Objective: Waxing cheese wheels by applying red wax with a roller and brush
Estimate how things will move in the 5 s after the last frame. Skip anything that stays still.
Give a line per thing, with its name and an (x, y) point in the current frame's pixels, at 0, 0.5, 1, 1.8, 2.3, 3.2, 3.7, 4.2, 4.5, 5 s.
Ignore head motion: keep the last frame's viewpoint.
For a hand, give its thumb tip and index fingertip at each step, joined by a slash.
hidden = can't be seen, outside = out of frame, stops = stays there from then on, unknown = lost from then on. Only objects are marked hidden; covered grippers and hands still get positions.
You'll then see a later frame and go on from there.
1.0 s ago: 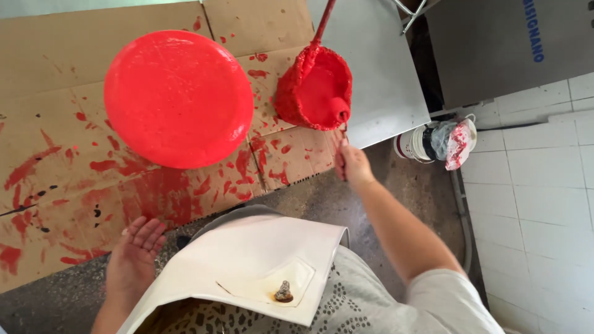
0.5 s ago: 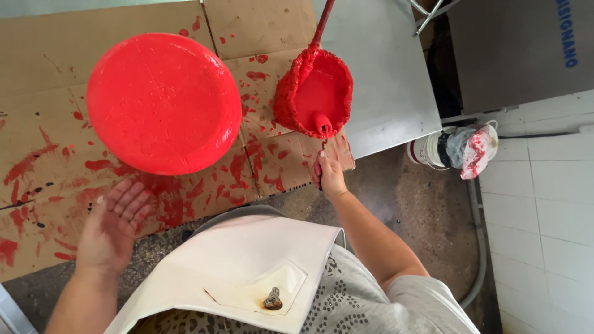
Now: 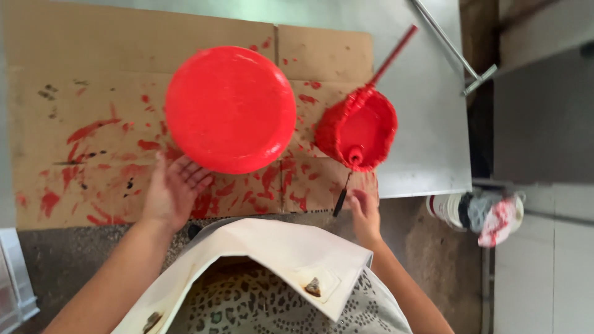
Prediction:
red waxed cheese wheel: (231, 109) (231, 109) (231, 114) (218, 132) (41, 238) outside outside outside outside outside
left hand: (155, 153)/(196, 152) (174, 140)/(212, 141) (173, 138)/(212, 135) (140, 145)/(193, 140) outside/(40, 246) outside outside outside outside outside
right hand: (354, 197)/(356, 191) (337, 83)/(325, 72) (276, 30)/(263, 70) (275, 52)/(258, 89) (53, 148)/(92, 161) outside outside outside outside outside

